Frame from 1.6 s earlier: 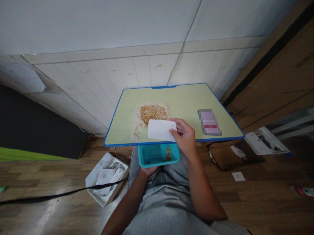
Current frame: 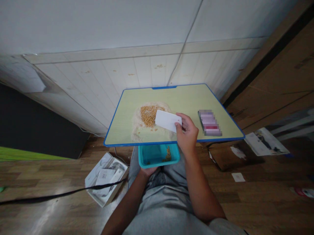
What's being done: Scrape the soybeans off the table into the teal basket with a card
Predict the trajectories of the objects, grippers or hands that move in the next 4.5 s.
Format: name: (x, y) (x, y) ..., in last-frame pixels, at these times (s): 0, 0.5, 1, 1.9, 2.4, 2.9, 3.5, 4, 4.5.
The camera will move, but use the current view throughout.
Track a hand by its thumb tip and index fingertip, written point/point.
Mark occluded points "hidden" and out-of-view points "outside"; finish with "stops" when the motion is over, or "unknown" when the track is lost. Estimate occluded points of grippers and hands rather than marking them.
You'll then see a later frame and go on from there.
white card: (168, 121) (167, 124) (166, 127) (157, 129) (156, 131) (154, 132) (158, 130) stops
right hand: (174, 123)/(174, 116) (174, 124)/(172, 117) (173, 126)/(171, 119) (164, 128)/(162, 122) (162, 128)/(160, 123) (159, 129)/(159, 124) (164, 128)/(163, 122) (165, 127)/(164, 122) (163, 130)/(163, 121)

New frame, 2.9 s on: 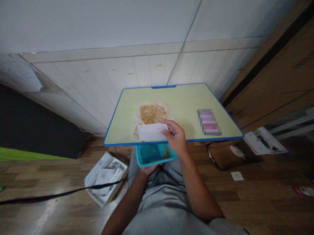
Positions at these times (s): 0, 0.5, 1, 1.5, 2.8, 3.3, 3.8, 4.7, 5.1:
white card: (153, 132) (157, 129) (157, 130) (157, 129) (167, 120) (165, 121) (164, 123) (163, 127) (160, 128)
right hand: (158, 129)/(158, 123) (163, 127)/(162, 122) (164, 127)/(163, 121) (162, 129)/(162, 121) (174, 122)/(172, 115) (172, 122)/(170, 115) (171, 123)/(169, 117) (169, 126)/(168, 120) (166, 127)/(165, 121)

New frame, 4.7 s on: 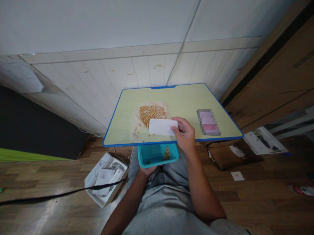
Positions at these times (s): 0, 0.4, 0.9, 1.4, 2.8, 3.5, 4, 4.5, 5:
white card: (163, 127) (160, 128) (159, 130) (162, 128) (153, 132) (155, 133) (154, 133) (156, 133) (166, 123)
right hand: (169, 126)/(169, 120) (166, 127)/(165, 121) (165, 129)/(164, 122) (168, 127)/(168, 121) (158, 128)/(157, 124) (160, 129)/(159, 125) (161, 130)/(159, 125) (162, 130)/(161, 125) (174, 123)/(175, 117)

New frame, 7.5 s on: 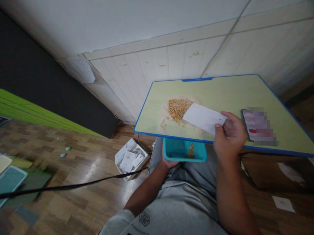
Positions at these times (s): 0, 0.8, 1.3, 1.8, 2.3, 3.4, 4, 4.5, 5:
white card: (204, 119) (204, 118) (204, 118) (202, 120) (201, 121) (200, 122) (197, 122) (198, 124) (200, 123)
right hand: (212, 122)/(219, 114) (213, 122)/(217, 113) (213, 121)/(217, 113) (210, 123)/(209, 116) (211, 123)/(209, 117) (209, 122)/(208, 116) (207, 123)/(205, 116) (209, 124)/(206, 118) (211, 124)/(209, 117)

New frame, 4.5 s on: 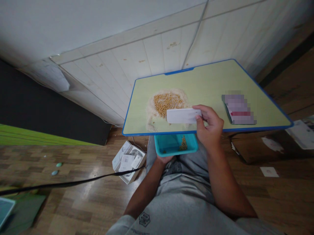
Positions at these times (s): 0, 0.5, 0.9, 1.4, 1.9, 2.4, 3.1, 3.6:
white card: (184, 116) (185, 115) (182, 117) (178, 121) (181, 116) (181, 115) (183, 113) (191, 106)
right hand: (194, 115)/(190, 109) (195, 114)/(193, 108) (192, 115)/(189, 110) (186, 117)/(183, 112) (192, 115)/(189, 109) (189, 115)/(188, 108) (191, 117)/(189, 108) (199, 110)/(199, 101)

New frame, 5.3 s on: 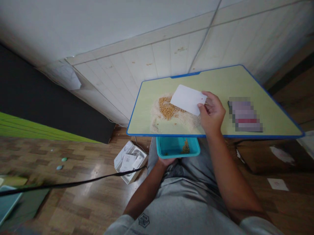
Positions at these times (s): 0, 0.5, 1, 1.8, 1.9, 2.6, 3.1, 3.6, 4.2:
white card: (188, 100) (186, 104) (181, 107) (180, 108) (180, 107) (185, 109) (186, 110) (185, 112) (187, 116)
right hand: (196, 103)/(199, 95) (195, 104)/(192, 103) (190, 111)/(184, 107) (189, 111)/(185, 108) (188, 111)/(185, 107) (193, 108)/(192, 105) (194, 110)/(191, 105) (193, 113)/(190, 107) (195, 113)/(192, 109)

